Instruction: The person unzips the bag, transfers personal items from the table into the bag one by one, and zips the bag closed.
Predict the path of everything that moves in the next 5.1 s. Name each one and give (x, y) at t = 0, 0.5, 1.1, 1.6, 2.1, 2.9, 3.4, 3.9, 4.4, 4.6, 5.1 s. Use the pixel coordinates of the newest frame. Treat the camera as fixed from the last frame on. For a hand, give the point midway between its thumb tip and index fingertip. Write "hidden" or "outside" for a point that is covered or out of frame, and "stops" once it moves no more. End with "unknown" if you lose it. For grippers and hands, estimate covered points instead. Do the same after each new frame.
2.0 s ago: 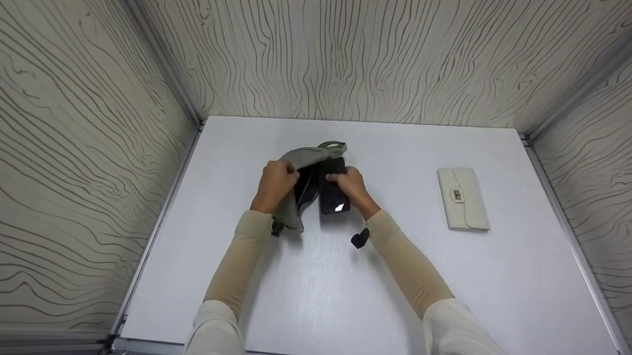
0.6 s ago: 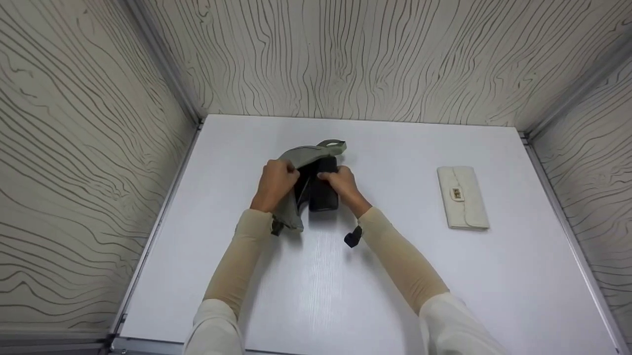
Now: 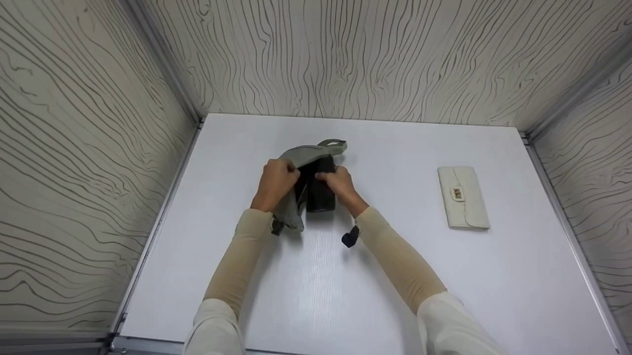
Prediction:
black smartphone: (321, 184) (318, 185) (314, 184) (312, 183) (310, 184) (307, 183) (306, 184) (305, 183) stops
right hand: (328, 182) (325, 182) (325, 180) (324, 179) (322, 179) (316, 178) (316, 177) (314, 179) stops

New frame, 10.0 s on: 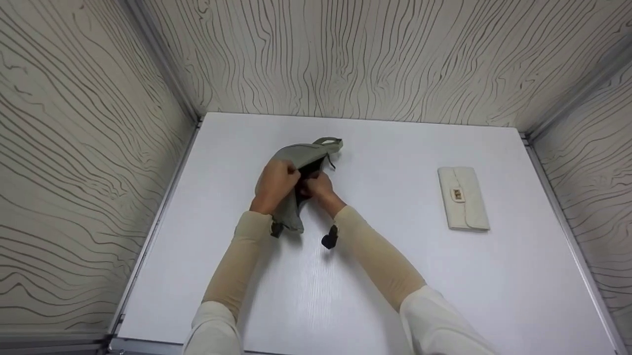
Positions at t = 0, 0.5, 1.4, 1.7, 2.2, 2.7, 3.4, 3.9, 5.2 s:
right hand: (315, 190) (314, 194) (313, 194) (312, 190) (316, 187) (321, 184) (329, 180) (335, 180) (353, 173)

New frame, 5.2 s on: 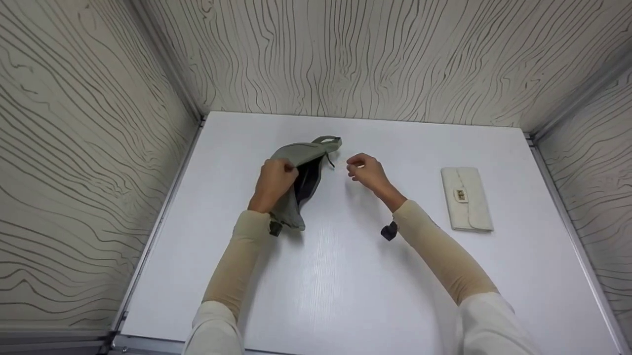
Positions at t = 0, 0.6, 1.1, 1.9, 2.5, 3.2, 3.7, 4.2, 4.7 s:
right hand: (356, 173) (365, 171) (373, 170) (384, 167) (394, 165) (404, 164) (412, 162) (418, 162) (426, 162)

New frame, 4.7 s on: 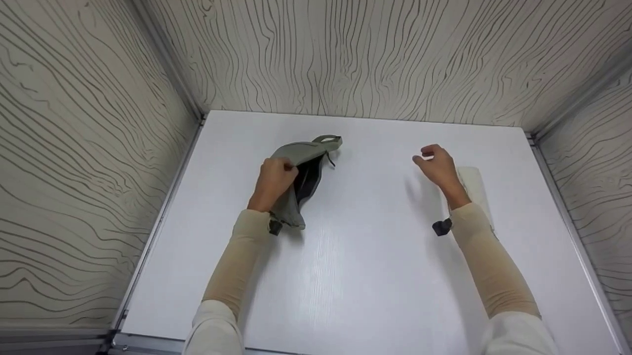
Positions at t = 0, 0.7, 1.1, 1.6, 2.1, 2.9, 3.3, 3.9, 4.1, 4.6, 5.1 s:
right hand: (426, 162) (436, 163) (440, 165) (446, 167) (452, 172) (459, 173) (463, 176) (467, 179) (470, 181) (476, 186) (481, 190)

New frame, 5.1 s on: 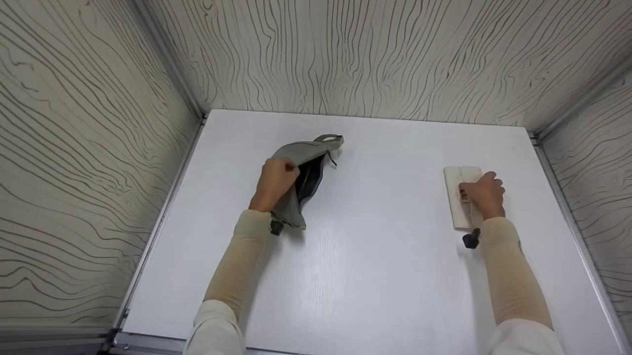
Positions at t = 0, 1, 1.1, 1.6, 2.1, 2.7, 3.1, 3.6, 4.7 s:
right hand: (483, 190) (479, 196) (479, 196) (481, 195) (481, 193) (478, 188) (476, 187) (476, 187) (469, 187)

